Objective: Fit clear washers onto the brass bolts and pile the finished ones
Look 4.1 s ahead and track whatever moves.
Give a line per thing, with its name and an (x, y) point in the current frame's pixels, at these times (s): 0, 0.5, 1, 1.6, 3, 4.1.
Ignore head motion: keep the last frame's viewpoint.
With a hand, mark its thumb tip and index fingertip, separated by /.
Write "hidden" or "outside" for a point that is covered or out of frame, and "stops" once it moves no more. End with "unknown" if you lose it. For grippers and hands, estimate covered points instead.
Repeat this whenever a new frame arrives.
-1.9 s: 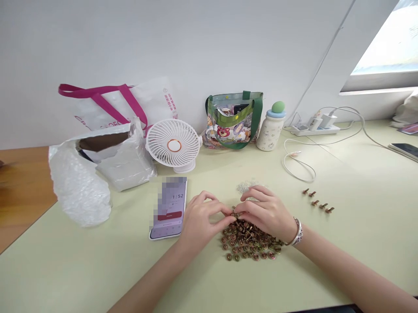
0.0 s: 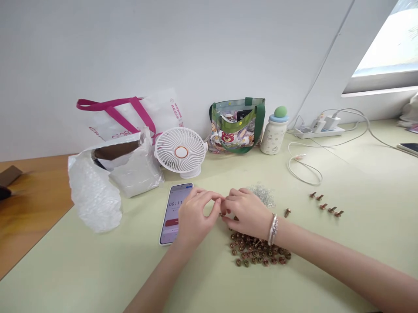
brass bolt: (222, 214) (241, 216) (241, 214) (242, 217) hidden hidden
left hand: (217, 201)/(221, 203) (238, 219)/(236, 218) (235, 215)/(236, 217) (235, 219)/(235, 223) (245, 228)/(251, 226) (267, 252)/(254, 209)
right hand: (226, 217)/(227, 217) (247, 216)/(246, 219) (243, 219)/(243, 217) (243, 220)/(244, 221) (265, 189)/(260, 184) (254, 260)/(253, 213)

